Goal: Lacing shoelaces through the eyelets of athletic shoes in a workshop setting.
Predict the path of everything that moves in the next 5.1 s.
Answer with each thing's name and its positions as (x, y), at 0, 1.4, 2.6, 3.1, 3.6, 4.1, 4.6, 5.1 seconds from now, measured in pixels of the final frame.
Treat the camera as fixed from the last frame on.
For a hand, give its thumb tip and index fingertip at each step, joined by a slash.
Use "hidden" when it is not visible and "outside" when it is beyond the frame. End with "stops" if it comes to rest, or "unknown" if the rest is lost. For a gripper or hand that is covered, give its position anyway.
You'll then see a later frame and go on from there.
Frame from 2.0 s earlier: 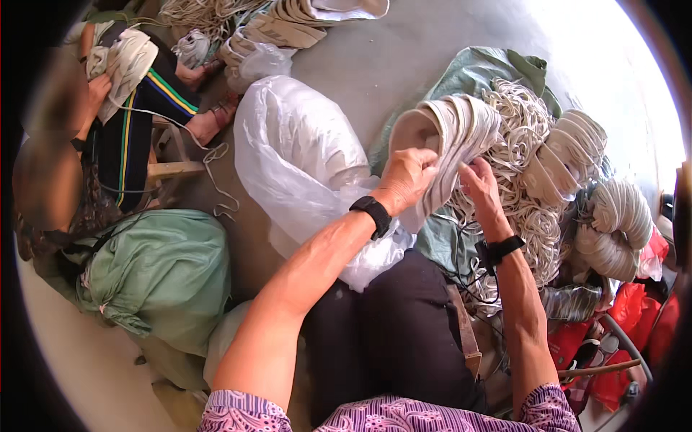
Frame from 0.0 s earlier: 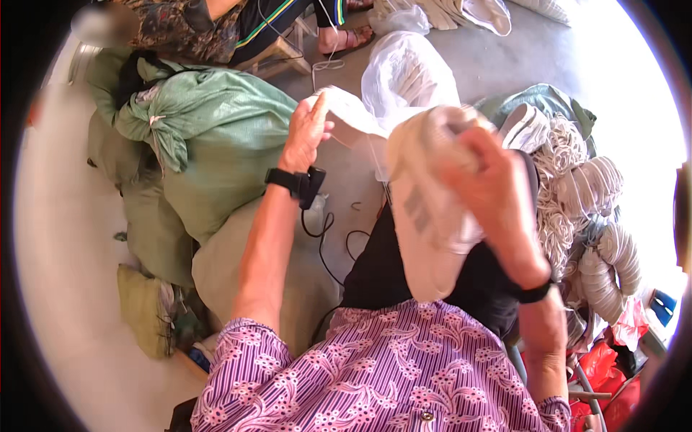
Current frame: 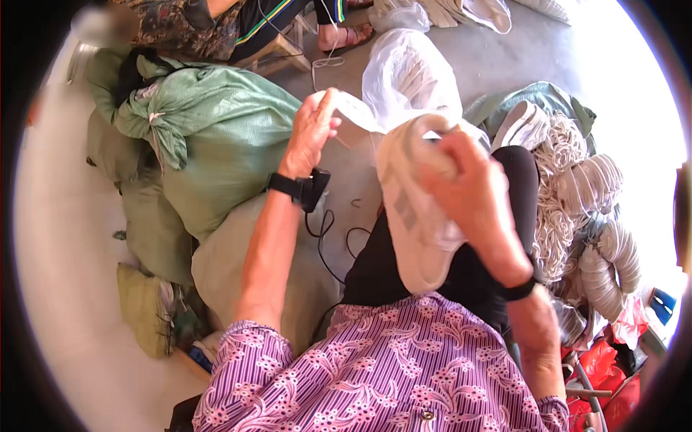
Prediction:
stack of white shoe uppers: (422, 200) (420, 213) (374, 212) (373, 210) (393, 202) (416, 218) stops
flat white shoelace: hidden hidden hidden (520, 196) (540, 170) (522, 237) (472, 275) (411, 271)
left hand: (336, 91)/(338, 96) (440, 171)/(437, 136) (388, 149)/(387, 136) (391, 149)/(389, 137) (409, 145)/(410, 129) (471, 174)/(481, 184) (368, 214)/(369, 205) (327, 186)/(337, 210)
right hand: (424, 175)/(443, 153) (467, 189)/(459, 146) (524, 212)/(522, 212) (522, 195)/(520, 194) (550, 175)/(546, 173) (444, 241)/(452, 237) (385, 312)/(388, 304) (414, 291)/(414, 259)

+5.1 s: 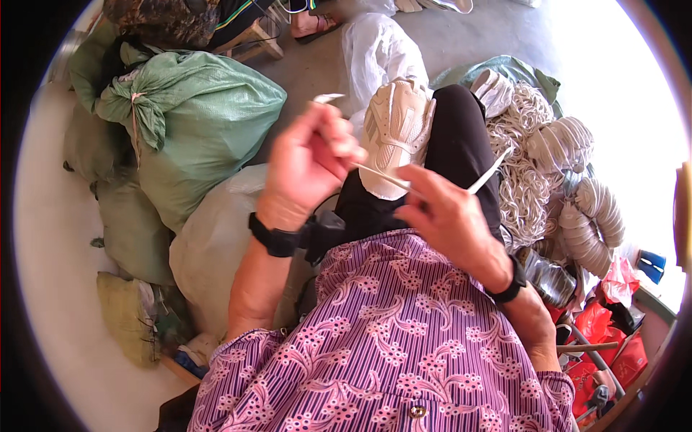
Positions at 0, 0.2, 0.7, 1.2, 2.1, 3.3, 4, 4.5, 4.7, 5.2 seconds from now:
flat white shoelace: (400, 181) (392, 154) (407, 181) (406, 181) (410, 188) (421, 187) (396, 135) (381, 138) (377, 148) (410, 131)
left hand: (318, 104)/(327, 121) (177, 121)/(176, 131) (266, 139)/(289, 147) (387, 148)/(394, 148) (393, 137)/(388, 133) (405, 142)/(403, 135) (432, 192)/(430, 186) (150, 148)/(155, 156) (95, 203)/(100, 219) (94, 287)/(99, 301)
right hand: (404, 213)/(401, 176) (566, 188)/(571, 166) (604, 200)/(603, 169) (413, 157)/(401, 146) (424, 168)/(419, 136) (420, 138)/(426, 140) (446, 150)/(451, 144) (542, 169)/(542, 168) (602, 185)/(599, 174) (640, 283)/(641, 280)

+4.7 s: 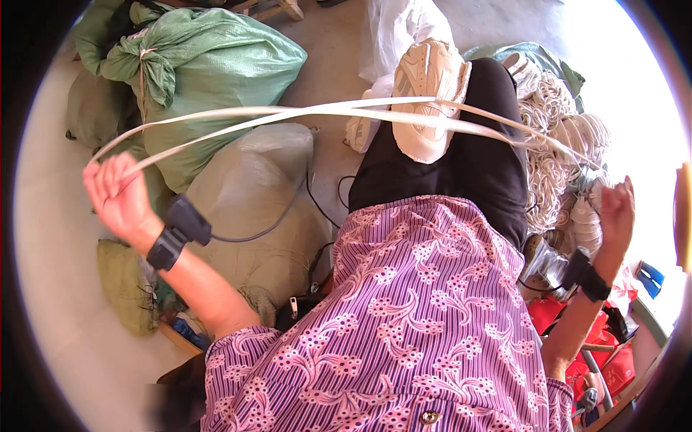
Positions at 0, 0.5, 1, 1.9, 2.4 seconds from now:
flat white shoelace: (416, 110) (440, 101) (432, 100) (438, 114) (448, 110)
left hand: (88, 169)/(93, 186) (90, 259)/(95, 274) (163, 123)/(182, 118) (438, 79)/(471, 108) (467, 113)/(479, 115)
right hand: (620, 188)/(618, 177) (639, 294)/(641, 291) (592, 206)/(593, 190) (448, 104)/(444, 106) (479, 103)/(473, 102)

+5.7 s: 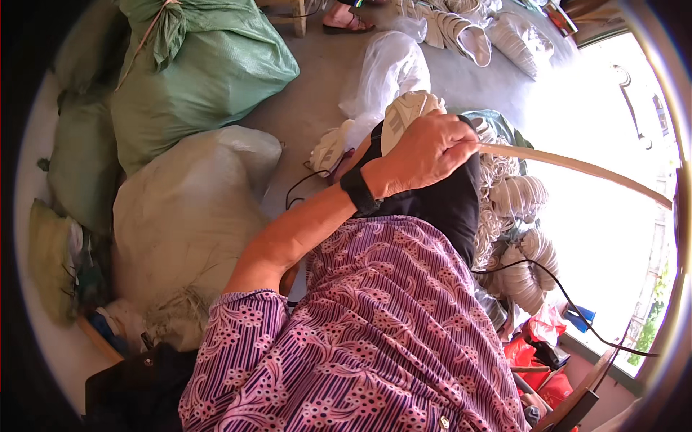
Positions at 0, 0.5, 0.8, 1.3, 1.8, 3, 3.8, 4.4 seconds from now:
stack of white shoe uppers: (411, 121) (411, 121) (411, 121) (416, 140) (417, 143) stops
flat white shoelace: (492, 149) (431, 130) (423, 137) (414, 137) (433, 147) (429, 153) (430, 155) (427, 162)
left hand: (468, 149)/(468, 144) (236, 43)/(244, 52) (122, 126)/(127, 131) (358, 86)/(364, 95) (439, 136)/(432, 141) (435, 146)/(422, 155) (424, 145)/(423, 152) (426, 150)/(420, 152)

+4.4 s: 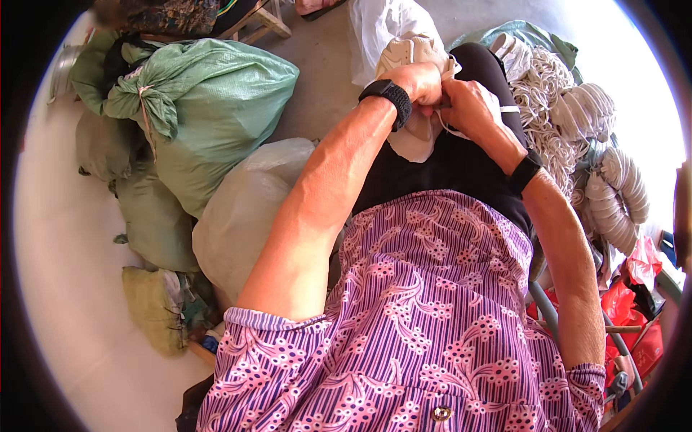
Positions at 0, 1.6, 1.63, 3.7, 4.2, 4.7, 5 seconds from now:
stack of white shoe uppers: (418, 103) (414, 95) (413, 94) (369, 115) (407, 100) stops
flat white shoelace: (446, 113) (449, 81) (448, 81) (405, 110) (439, 99) (439, 88) (402, 104)
left hand: (438, 101)/(433, 105) (434, 90)/(432, 92) (436, 88)/(431, 88) (424, 102)/(423, 100) (418, 89)/(418, 93) (410, 86)/(418, 110) (357, 110)/(362, 131)
right hand: (439, 112)/(443, 101) (443, 108)/(451, 102) (443, 108)/(451, 103) (541, 116)/(547, 122) (469, 94)/(477, 95) (463, 99)/(455, 65) (441, 114)/(441, 111)

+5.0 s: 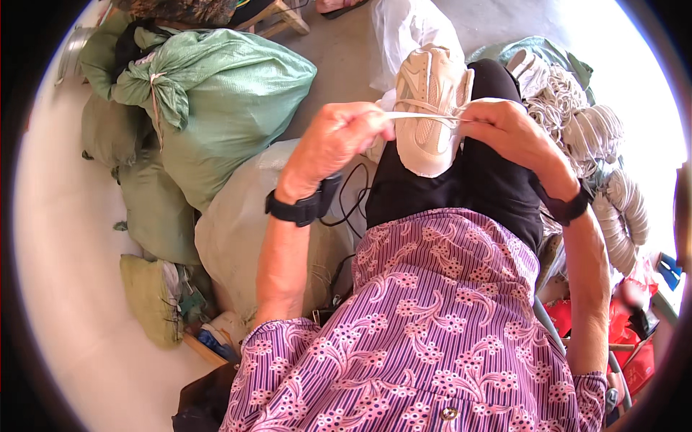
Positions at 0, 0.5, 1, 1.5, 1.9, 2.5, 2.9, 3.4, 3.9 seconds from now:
stack of white shoe uppers: (431, 110) (428, 109) (431, 110) (434, 111) (436, 110) (434, 119) (434, 123) (436, 121) (445, 114)
flat white shoelace: (430, 116) (426, 115) (435, 109) (435, 116) (438, 115) (448, 120) (441, 126) (447, 107) (469, 105)
left hand: (387, 118)/(389, 140) (387, 115)/(382, 100) (424, 105)/(425, 110) (420, 106)/(411, 113) (425, 101)/(414, 108) (434, 99)/(449, 78) (428, 122)/(427, 102) (434, 118)/(433, 103) (425, 115)/(430, 104)
right hand: (467, 130)/(466, 125) (458, 120)/(458, 114) (446, 106)/(441, 97) (448, 122)/(439, 113) (447, 120)/(438, 111) (450, 123)/(439, 115) (456, 127)/(448, 120) (445, 105)/(444, 103) (472, 69)/(471, 69)

